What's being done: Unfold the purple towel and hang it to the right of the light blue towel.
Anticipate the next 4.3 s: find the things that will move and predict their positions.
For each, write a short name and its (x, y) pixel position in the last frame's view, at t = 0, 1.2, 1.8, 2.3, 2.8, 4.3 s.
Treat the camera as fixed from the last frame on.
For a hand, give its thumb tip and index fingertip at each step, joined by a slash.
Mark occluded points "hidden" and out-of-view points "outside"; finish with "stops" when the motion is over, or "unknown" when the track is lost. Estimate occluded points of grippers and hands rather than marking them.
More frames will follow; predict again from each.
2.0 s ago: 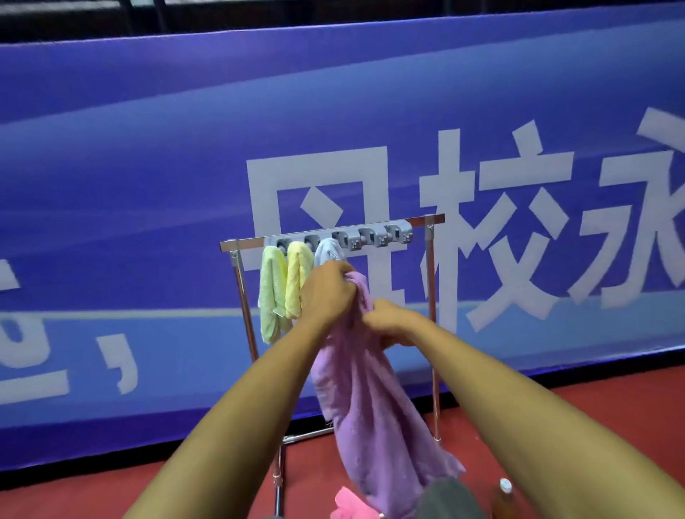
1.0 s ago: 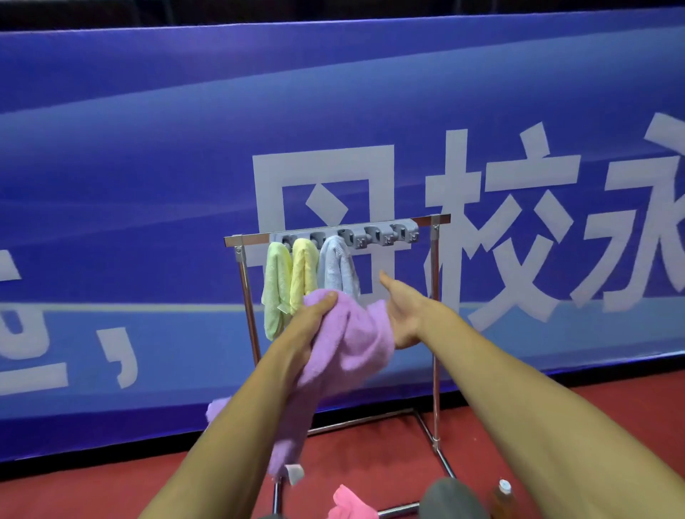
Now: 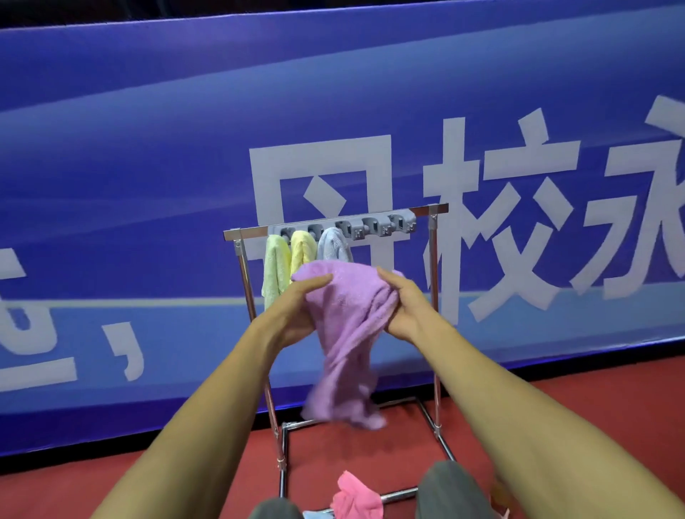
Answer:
purple towel: (347, 332) (362, 344) (356, 341) (346, 341) (370, 356) (389, 364)
left hand: (340, 291)/(343, 294) (282, 275)/(281, 274) (269, 270)/(264, 275) (264, 268)/(256, 270) (271, 303)/(290, 293) (299, 363)/(300, 345)
right hand: (369, 277)/(362, 286) (416, 255)/(425, 261) (430, 262)/(424, 243) (436, 272)/(427, 270) (447, 266)/(444, 263) (433, 321)/(427, 299)

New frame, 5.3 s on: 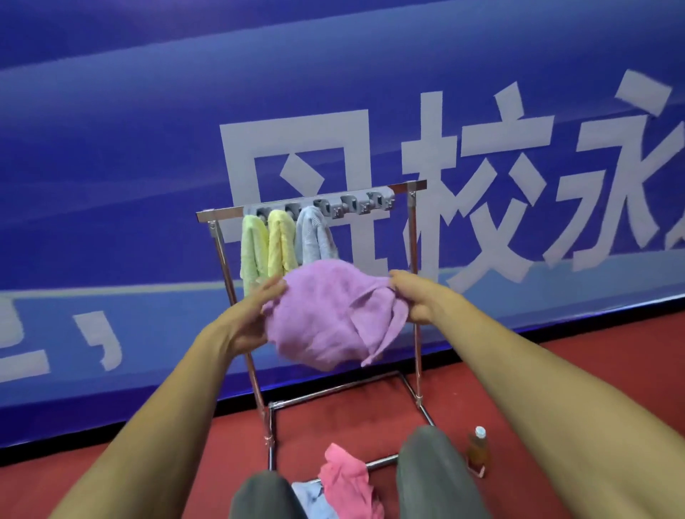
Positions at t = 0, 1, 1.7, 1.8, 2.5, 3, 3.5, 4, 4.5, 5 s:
purple towel: (332, 314) (346, 333) (352, 306) (354, 286) (343, 238) (336, 230) (338, 236) (349, 253) (345, 248) (345, 248)
left hand: (294, 291)/(294, 279) (276, 303)/(286, 296) (297, 277)/(289, 285) (294, 262)/(286, 270) (300, 190)/(293, 210) (302, 193)/(295, 205) (315, 198)/(319, 196) (327, 217)/(327, 217) (332, 253)/(324, 213) (328, 278)/(333, 259)
right hand: (375, 294)/(370, 288) (423, 279)/(401, 264) (395, 287)/(407, 271) (383, 273)/(404, 261) (358, 207)/(378, 212) (353, 191)/(370, 190) (358, 205)/(353, 206) (353, 220)/(360, 227) (363, 236)/(375, 225) (353, 252)/(353, 233)

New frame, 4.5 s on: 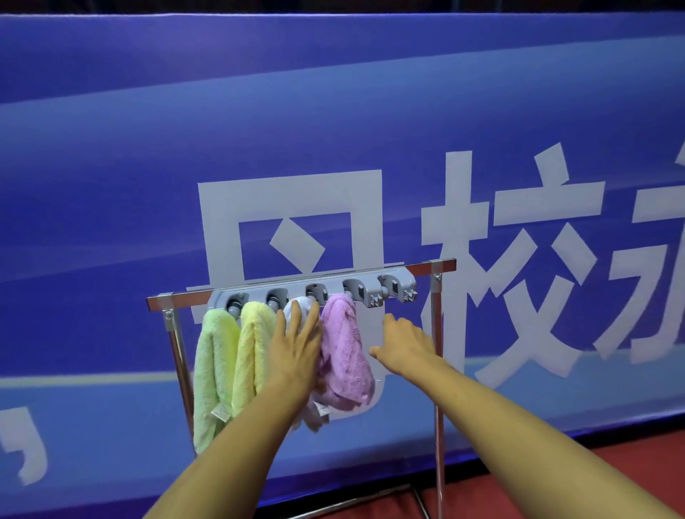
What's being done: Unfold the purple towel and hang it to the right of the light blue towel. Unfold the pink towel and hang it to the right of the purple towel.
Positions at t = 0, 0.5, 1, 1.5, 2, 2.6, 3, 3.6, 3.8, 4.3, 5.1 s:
left hand: (327, 369)/(319, 308) (319, 411)/(328, 375) (330, 414)/(323, 377) outside outside outside outside outside outside outside (306, 505)/(281, 485)
right hand: (372, 347)/(389, 328) (358, 386)/(359, 349) (350, 416)/(366, 372) outside outside outside outside outside outside outside (333, 404)/(333, 417)

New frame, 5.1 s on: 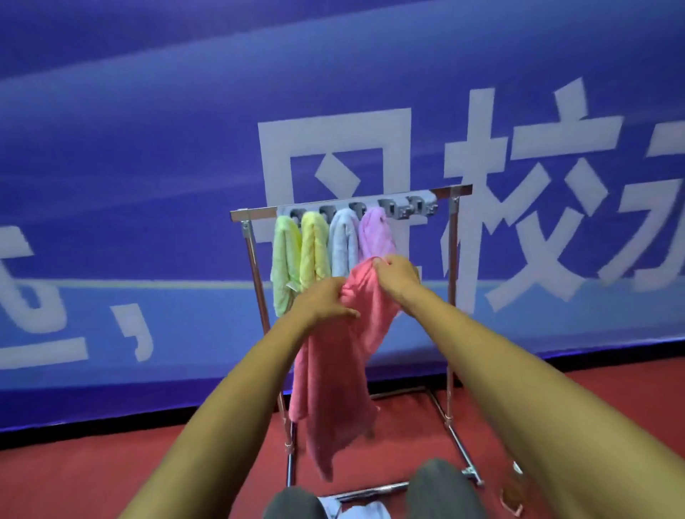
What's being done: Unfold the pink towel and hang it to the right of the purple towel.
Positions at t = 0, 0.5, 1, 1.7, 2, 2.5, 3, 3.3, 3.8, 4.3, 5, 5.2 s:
pink towel: (337, 364) (372, 376) (380, 366) (347, 343) (386, 343) (390, 390) (391, 368) (367, 405) (347, 371) (387, 380) (375, 374) (364, 375)
left hand: (360, 313)/(345, 302) (355, 270)/(357, 278) (323, 212)/(362, 234) (292, 205)/(322, 239) (291, 203)/(334, 226) (371, 311)/(381, 327) (357, 293)/(368, 297) (378, 284)/(388, 293) (353, 256)/(376, 279) (375, 303)/(371, 313) (351, 287)/(352, 299) (356, 316)/(352, 319)
right hand: (376, 260)/(375, 273) (396, 254)/(391, 244) (377, 255)/(352, 289) (439, 232)/(429, 239) (434, 216)/(393, 260) (400, 286)/(383, 326) (442, 249)/(394, 270) (402, 271)/(375, 294) (428, 245)/(383, 279) (418, 261)/(379, 295) (427, 275)/(415, 285) (440, 278)/(428, 293)

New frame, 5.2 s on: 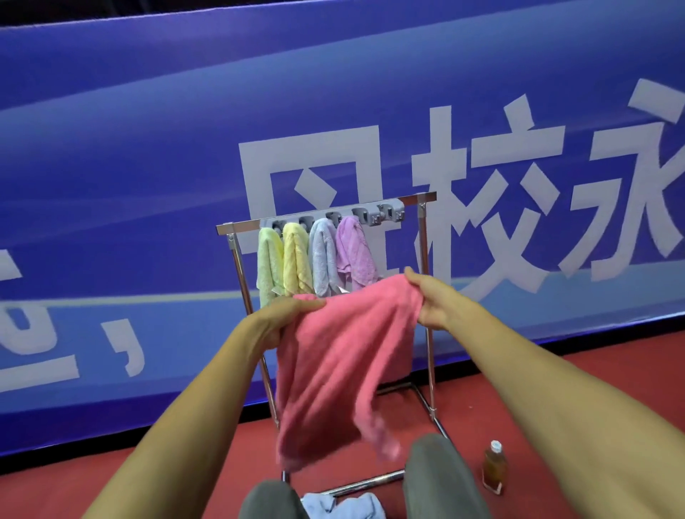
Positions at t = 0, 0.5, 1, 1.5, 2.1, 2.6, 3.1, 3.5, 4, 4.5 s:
pink towel: (342, 364) (360, 369) (369, 369) (365, 354) (367, 363) (380, 353) (378, 356) (372, 347) (360, 327) (357, 380)
left hand: (331, 310)/(328, 313) (295, 292)/(280, 298) (296, 324)/(289, 328) (300, 298)/(302, 292) (292, 299)/(307, 290) (284, 289)/(282, 293) (283, 298)/(284, 300) (273, 285)/(275, 293) (261, 256)/(265, 281) (306, 288)/(299, 312)
right hand: (402, 274)/(393, 288) (409, 274)/(415, 272) (419, 270)/(413, 263) (431, 265)/(420, 253) (437, 274)/(430, 272) (441, 276)/(439, 272) (452, 275)/(450, 275) (447, 276)/(449, 276) (442, 238)/(436, 255) (388, 304)/(409, 298)

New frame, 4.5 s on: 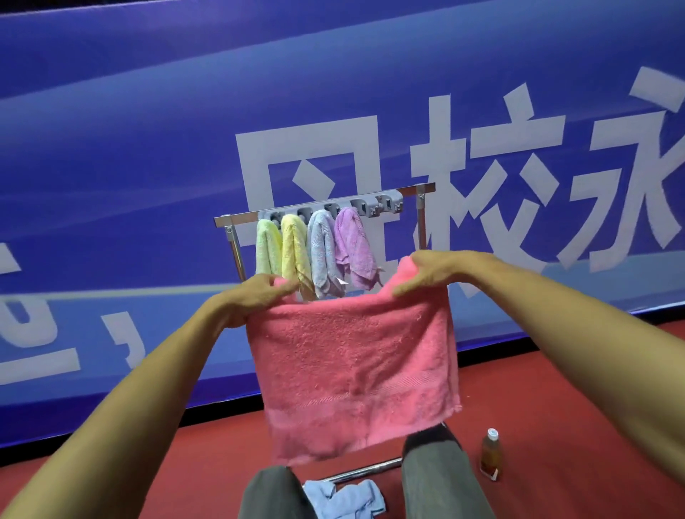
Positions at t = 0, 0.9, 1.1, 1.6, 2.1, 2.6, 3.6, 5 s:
pink towel: (355, 369) (349, 342) (330, 355) (363, 344) (361, 306) (352, 321) (377, 290) (384, 226)
left hand: (305, 279)/(297, 302) (274, 278)/(282, 288) (281, 292)/(289, 306) (308, 313)/(317, 312) (304, 270)/(296, 278) (299, 267)/(293, 278) (321, 257)/(297, 268) (343, 198)/(342, 198)
right hand: (386, 294)/(407, 288) (414, 249)/(400, 278) (406, 250)/(399, 290) (413, 271)/(413, 280) (432, 250)/(421, 247) (428, 254)/(418, 265) (402, 260)/(434, 253) (397, 195)/(414, 190)

